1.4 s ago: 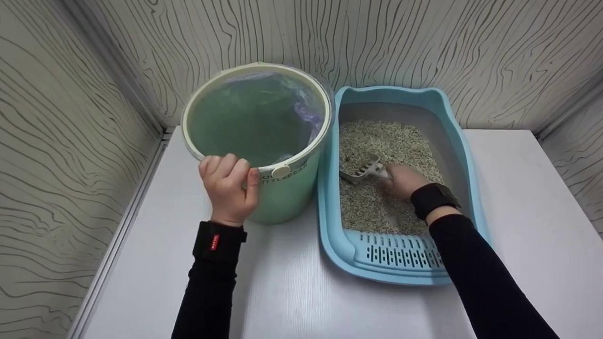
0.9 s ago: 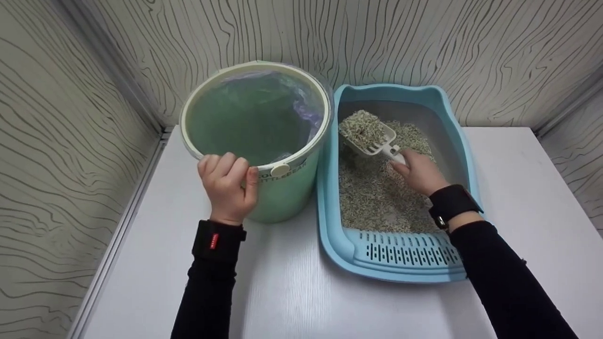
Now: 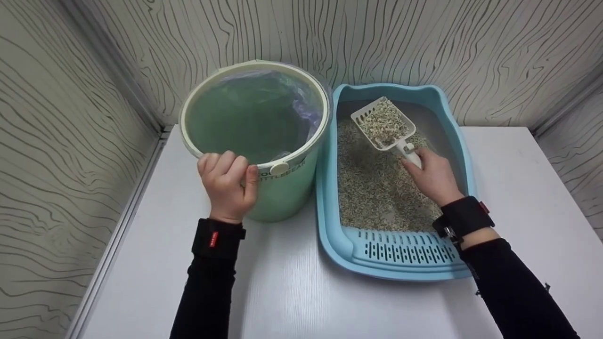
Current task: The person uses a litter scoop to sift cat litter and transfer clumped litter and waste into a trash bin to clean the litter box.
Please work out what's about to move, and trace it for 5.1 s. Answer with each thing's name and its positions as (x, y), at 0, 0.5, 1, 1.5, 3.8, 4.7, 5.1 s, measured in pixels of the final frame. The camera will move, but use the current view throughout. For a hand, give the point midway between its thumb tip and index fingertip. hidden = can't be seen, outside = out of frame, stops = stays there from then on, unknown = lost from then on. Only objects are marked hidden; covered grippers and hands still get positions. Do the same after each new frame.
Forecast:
white slotted litter scoop: (389, 130) (392, 130) (390, 134) (389, 136) (394, 134) (394, 133) (386, 115)

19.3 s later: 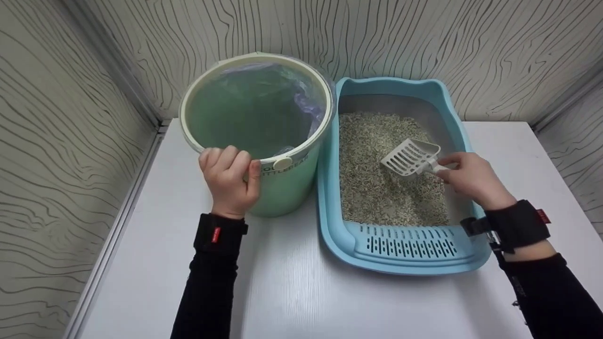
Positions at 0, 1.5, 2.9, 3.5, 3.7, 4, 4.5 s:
white slotted litter scoop: (417, 160) (352, 166) (382, 124) (387, 127) stops
right hand: (443, 176) (373, 176) (400, 162) (406, 165) (405, 166) stops

